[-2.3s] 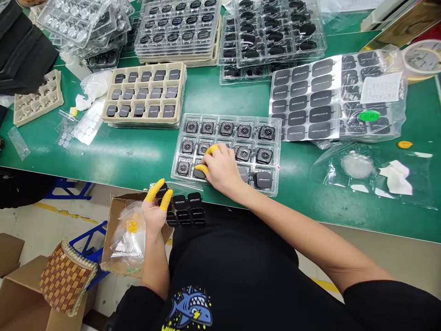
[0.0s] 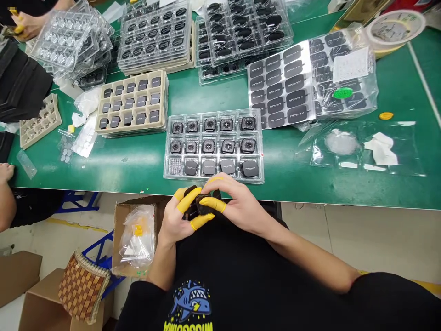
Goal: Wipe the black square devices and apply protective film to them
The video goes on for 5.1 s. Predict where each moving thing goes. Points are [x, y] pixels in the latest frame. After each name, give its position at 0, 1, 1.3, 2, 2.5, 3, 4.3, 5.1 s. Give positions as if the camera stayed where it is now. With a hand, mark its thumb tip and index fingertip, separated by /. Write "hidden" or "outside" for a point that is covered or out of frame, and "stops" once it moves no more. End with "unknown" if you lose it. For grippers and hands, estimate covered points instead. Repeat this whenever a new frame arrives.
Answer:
black square watch device: [205, 204] [194, 202] [195, 198] [212, 192] [206, 196] [204, 195] stops
clear sheet of black protective films: [196, 204] [217, 199] [216, 198] hidden hidden hidden [227, 200] [226, 201]
white wiping cloth: [381, 149] [387, 130] [389, 131] [213, 199] [209, 198] [205, 192] [243, 179] [223, 192]
left hand: [212, 215]/[201, 189] [197, 212]/[188, 186] [198, 207]/[188, 184] [221, 215]/[217, 184] [222, 218]/[217, 185] [220, 217]/[215, 185] [210, 217]/[202, 179] [212, 213]/[205, 179]
right hand: [202, 200]/[202, 197] [370, 131]/[391, 116] [394, 140]/[384, 138] [223, 205]/[213, 205] [221, 204]/[212, 204] [218, 199]/[210, 200] [256, 179]/[234, 176] [237, 193]/[221, 199]

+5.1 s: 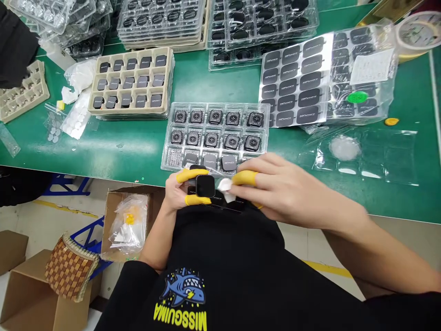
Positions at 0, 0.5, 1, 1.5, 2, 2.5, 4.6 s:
clear sheet of black protective films: [226, 197] [232, 202] [222, 207] [222, 192] [223, 178] [226, 203] [239, 197]
white wiping cloth: [227, 188] [222, 181] [226, 197] [203, 194] [209, 196] [235, 167] [264, 186]
left hand: [211, 208]/[206, 172] [210, 216]/[208, 174] [203, 214]/[202, 173] [214, 217]/[211, 177] [210, 207]/[203, 170] [206, 209]/[199, 171] [215, 206]/[210, 168]
right hand: [240, 190]/[223, 195] [241, 187]/[223, 187] [243, 203]/[231, 205] [217, 199]/[209, 202] [229, 199]/[217, 200] [261, 170]/[241, 166] [306, 183]/[291, 185]

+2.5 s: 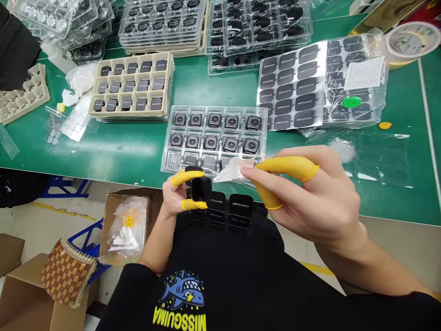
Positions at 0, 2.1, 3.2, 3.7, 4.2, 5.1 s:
black square watch device: [201, 189] [212, 186] [207, 188] [234, 209] [222, 206] [232, 202]
clear sheet of black protective films: [226, 206] [238, 200] [235, 201] [254, 206] [248, 195] [250, 191]
white wiping cloth: [234, 170] [259, 189] hidden outside stops
left hand: [206, 212]/[199, 174] [215, 209]/[210, 171] [210, 213]/[206, 172] [238, 233]/[244, 191] [222, 232]/[230, 192] [237, 220]/[241, 186]
right hand: [260, 174]/[240, 170] [303, 186]/[289, 188] unknown

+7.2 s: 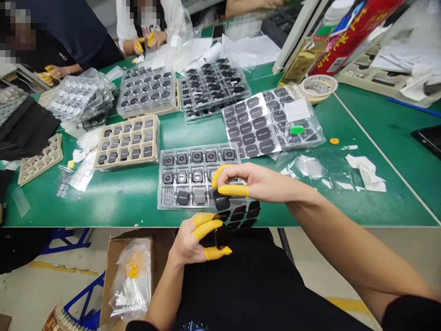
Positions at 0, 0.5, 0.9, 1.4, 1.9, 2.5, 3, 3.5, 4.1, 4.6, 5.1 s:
black square watch device: [222, 238] [215, 227] [211, 228] [198, 216] [200, 222] [200, 223] [200, 224] [199, 224] [199, 223] [199, 221] [197, 218]
clear sheet of black protective films: [236, 211] [230, 212] [227, 210] [221, 216] [220, 226] [219, 229] [219, 230] [218, 230] [218, 232] [217, 231] [218, 221]
black protective film piece: [220, 199] [219, 192] [221, 176] [207, 214] [202, 223] [201, 225] [200, 224] [200, 224] [199, 225] [199, 223] [198, 219]
left hand: [233, 254]/[224, 222] [228, 246]/[215, 213] [226, 246]/[211, 214] [207, 234]/[194, 202] [209, 245]/[198, 206] [207, 248]/[198, 207] [206, 248]/[195, 208] [206, 249]/[194, 208] [206, 248]/[195, 208] [208, 246]/[196, 207] [204, 242]/[195, 205]
right hand: [219, 192]/[224, 195] [223, 183]/[225, 188] [225, 172]/[233, 174] [209, 213]/[219, 215] [205, 213]/[209, 217] [201, 216]/[208, 222] [202, 216]/[207, 222] [202, 215]/[206, 222] [202, 216]/[206, 221] [205, 215]/[205, 219] [209, 222]/[206, 210]

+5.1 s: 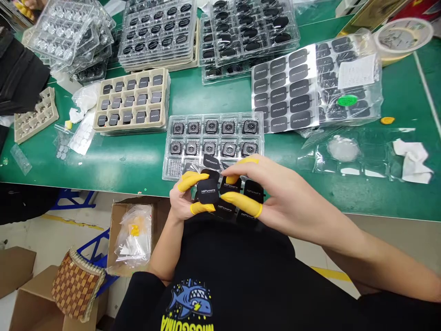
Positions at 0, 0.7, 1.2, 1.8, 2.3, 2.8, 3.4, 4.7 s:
black square watch device: [207, 190] [210, 200] [206, 197] [197, 192] [173, 170] stops
black square watch device: [250, 149] [250, 149] [250, 149] [250, 149] [250, 149] [250, 149] [250, 149] [205, 194]
clear sheet of black protective films: [231, 195] [228, 209] [222, 210] [201, 205] [160, 202] [181, 202] [209, 205] [216, 185]
black protective film piece: [207, 191] [210, 200] [206, 198] [197, 192] [173, 170] stops
left hand: [213, 215]/[205, 177] [219, 222]/[208, 185] [213, 217]/[202, 184] [191, 206]/[181, 188] [146, 215]/[139, 213] [167, 217]/[158, 199] [195, 198]/[177, 174] [203, 202]/[205, 187]
right hand: [225, 195]/[221, 182] [210, 189]/[212, 190] [199, 191]/[202, 186] [191, 189]/[190, 183] [171, 167]/[169, 169] [196, 208]/[191, 181] [235, 179]/[232, 174] [211, 201]/[210, 191]

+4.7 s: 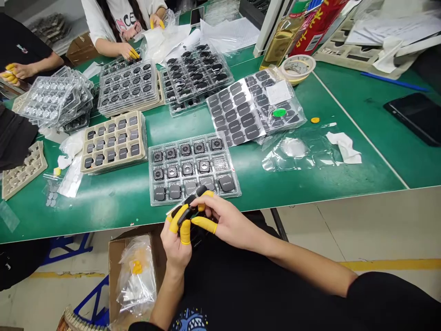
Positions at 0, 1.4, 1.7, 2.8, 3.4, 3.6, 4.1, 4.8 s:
black square watch device: [187, 215] [187, 223] [192, 219] [197, 205] [198, 210] [196, 210] [198, 207] [193, 209]
clear sheet of black protective films: [195, 204] [205, 210] [208, 210] [215, 221] [212, 230] [211, 232] [209, 224] [208, 227]
white wiping cloth: [344, 147] [344, 147] [324, 143] [202, 211] [205, 218] [195, 214] [196, 203] [195, 213]
left hand: [187, 222]/[186, 208] [197, 224]/[186, 207] [200, 225]/[188, 206] [207, 216]/[197, 193] [205, 221]/[200, 198] stops
right hand: [192, 221]/[191, 211] [257, 186]/[261, 187] [298, 138]/[301, 140] [218, 210]/[200, 211] [207, 219]/[199, 219] [204, 216]/[197, 217] [205, 207]/[193, 208] [200, 218]/[201, 219]

